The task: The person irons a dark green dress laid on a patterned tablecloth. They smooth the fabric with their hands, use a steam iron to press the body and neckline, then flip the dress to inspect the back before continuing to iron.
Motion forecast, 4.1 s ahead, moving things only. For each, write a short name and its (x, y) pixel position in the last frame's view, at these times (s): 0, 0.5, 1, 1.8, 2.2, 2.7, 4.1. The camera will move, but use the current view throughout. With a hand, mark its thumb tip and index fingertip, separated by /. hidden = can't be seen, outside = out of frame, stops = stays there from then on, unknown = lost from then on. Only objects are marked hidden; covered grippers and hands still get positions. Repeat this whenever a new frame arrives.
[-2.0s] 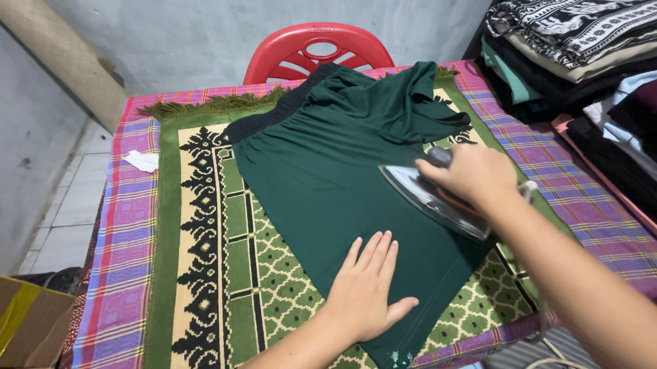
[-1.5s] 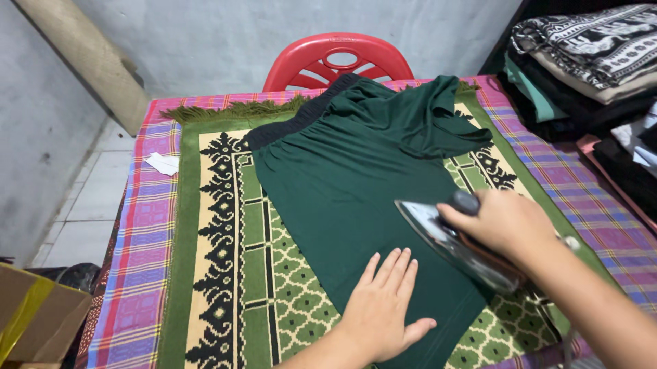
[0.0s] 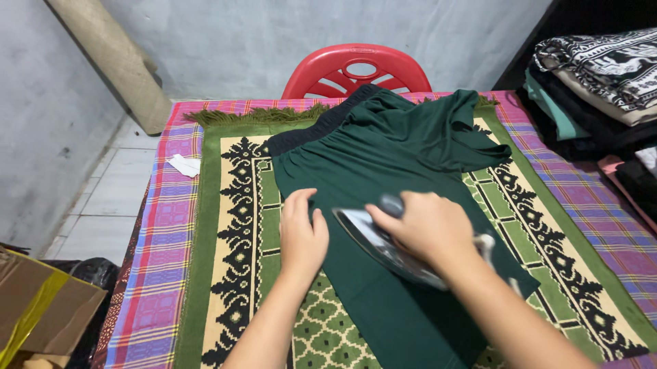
grey and silver clothes iron: (395, 241) (391, 238) (363, 242) (392, 281) (356, 234) (409, 290) (417, 215)
left hand: (317, 211)/(313, 190) (299, 207)/(295, 185) (294, 205)/(292, 186) (297, 207)/(300, 186) (292, 209)/(295, 188) (303, 209)/(307, 189) (357, 232)/(339, 201)
right hand: (371, 212)/(407, 216) (360, 208)/(396, 213) (330, 213)/(368, 216) (359, 259)/(400, 260) (318, 214)/(356, 214) (377, 273)/(415, 269) (392, 181)/(426, 191)

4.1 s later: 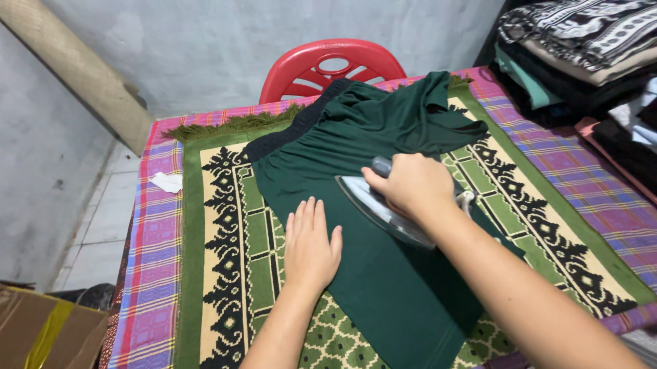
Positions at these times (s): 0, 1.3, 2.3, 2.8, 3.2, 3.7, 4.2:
grey and silver clothes iron: (392, 203) (439, 237) (441, 236) (417, 195) (434, 214) (449, 202) (445, 222)
left hand: (338, 227)/(317, 200) (344, 231)/(322, 202) (367, 250)/(347, 216) (369, 248)/(348, 214) (368, 251)/(348, 217) (368, 250)/(349, 216) (363, 245)/(333, 211)
right hand: (363, 173)/(399, 179) (408, 206)/(448, 210) (411, 206)/(451, 209) (393, 165)/(430, 172) (407, 185)/(444, 188) (428, 169)/(465, 176) (416, 197)/(453, 204)

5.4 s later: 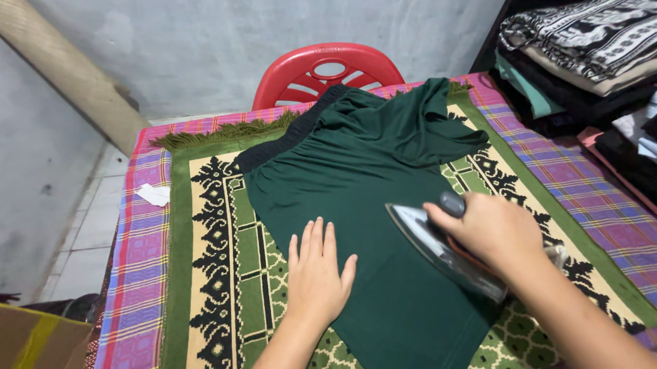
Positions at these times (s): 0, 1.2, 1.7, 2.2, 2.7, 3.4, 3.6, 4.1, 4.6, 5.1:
grey and silver clothes iron: (452, 246) (430, 196) (429, 198) (436, 207) (452, 227) (448, 261) (444, 254) (418, 219) (429, 226) (417, 197)
left hand: (353, 256)/(328, 224) (359, 207)/(358, 207) (350, 196)/(348, 193) (301, 182)/(303, 183) (20, 336)/(5, 351) (288, 241)/(262, 216) (334, 243)/(304, 212) stops
right hand: (429, 210)/(467, 220) (409, 166)/(441, 174) (410, 169)/(443, 176) (413, 179)/(446, 189) (429, 193)/(469, 199) (424, 227)/(464, 236) (418, 215)/(458, 224) (393, 193)/(429, 194) (405, 197)/(444, 203) (394, 172)/(427, 178)

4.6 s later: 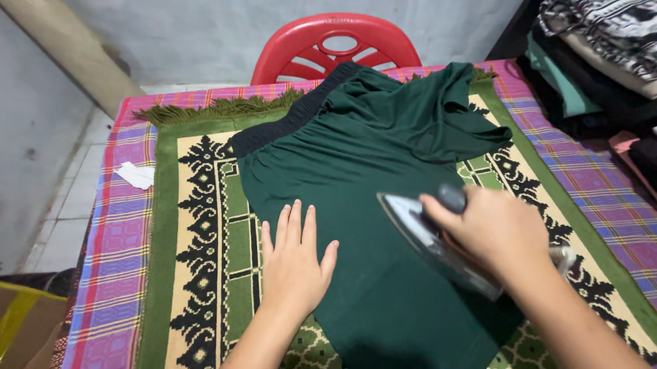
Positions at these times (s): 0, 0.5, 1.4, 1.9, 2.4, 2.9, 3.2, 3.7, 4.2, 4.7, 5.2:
grey and silver clothes iron: (449, 239) (437, 206) (368, 222) (391, 290) (332, 234) (387, 320) (354, 285) (394, 313) (410, 346) (541, 245) (620, 250)
dark green garment with black waistband: (370, 200) (372, 197) (376, 192) (373, 195) (369, 197) (364, 200) (359, 198) (361, 203) (355, 202) (363, 210) (374, 217)
right hand: (425, 204)/(468, 212) (413, 172)/(449, 181) (331, 192)/(378, 196) (344, 268)/(394, 270) (282, 212)/(332, 210) (339, 304)/(390, 298) (306, 269)/(360, 264) (366, 335)/(404, 305) outside/(437, 352) (527, 232)/(554, 224) (529, 252)/(553, 237)

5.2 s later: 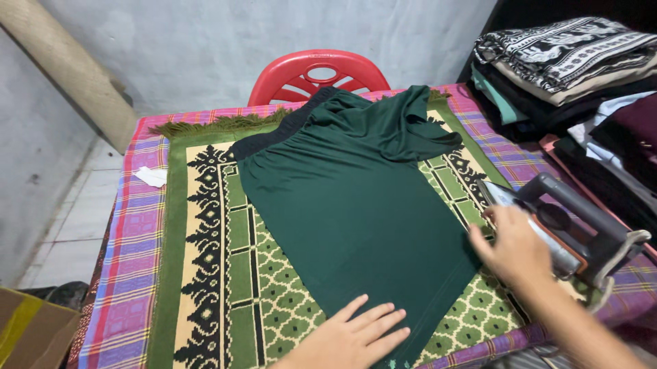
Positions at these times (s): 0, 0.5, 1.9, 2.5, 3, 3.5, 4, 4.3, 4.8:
dark green garment with black waistband: (349, 200) (351, 204) (391, 227) (387, 214) (376, 203) (378, 202) (381, 206) (378, 215) (381, 216)
left hand: (376, 358)/(401, 324) outside/(401, 335) outside (325, 162)/(305, 153) (312, 147)/(297, 155) (294, 175)/(278, 174) (297, 177)/(279, 175) (286, 168)/(274, 170) (293, 181)/(279, 161)
right hand: (474, 226)/(491, 213) (447, 231)/(463, 235) (436, 307)/(451, 262) (424, 275)/(436, 231) (420, 238)/(431, 199) (390, 302)/(409, 245) (365, 329)/(394, 263) (362, 342)/(385, 274) (382, 348)/(368, 321)

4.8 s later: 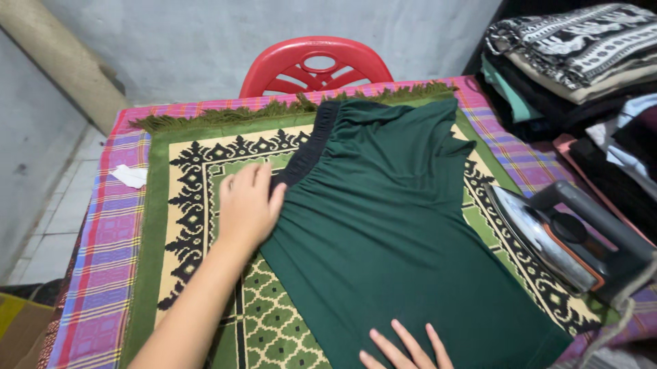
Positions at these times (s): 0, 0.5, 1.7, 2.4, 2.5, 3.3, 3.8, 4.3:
grey and silver clothes iron: (565, 236) (550, 229) (408, 219) (439, 232) (444, 234) (416, 228) (428, 249) (383, 221)
left hand: (284, 185)/(269, 163) (306, 208)/(294, 184) (301, 208)/(292, 192) (300, 212)/(292, 192) stops
right hand: (375, 367)/(361, 338) (542, 198)/(563, 177) (379, 192)/(418, 197) (414, 206)/(456, 211) (415, 210)/(458, 214) (386, 207)/(427, 207) (398, 232)/(437, 225) (351, 202)/(393, 201)

